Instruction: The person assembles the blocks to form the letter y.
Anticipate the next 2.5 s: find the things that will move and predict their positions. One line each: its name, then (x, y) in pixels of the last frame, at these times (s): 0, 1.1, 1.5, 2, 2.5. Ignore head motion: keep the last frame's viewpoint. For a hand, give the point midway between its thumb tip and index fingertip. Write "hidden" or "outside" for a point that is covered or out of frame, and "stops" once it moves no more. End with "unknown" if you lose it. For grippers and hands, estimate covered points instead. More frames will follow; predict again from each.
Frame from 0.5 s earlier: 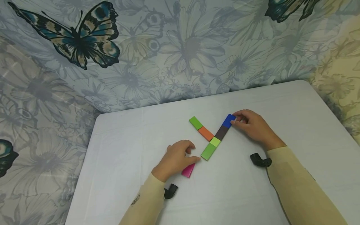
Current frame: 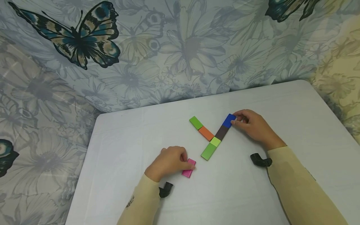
pink rectangular block: (189, 168) (197, 164) (199, 164) stops
left hand: (195, 166) (201, 165) (204, 165) (207, 165) (207, 166)

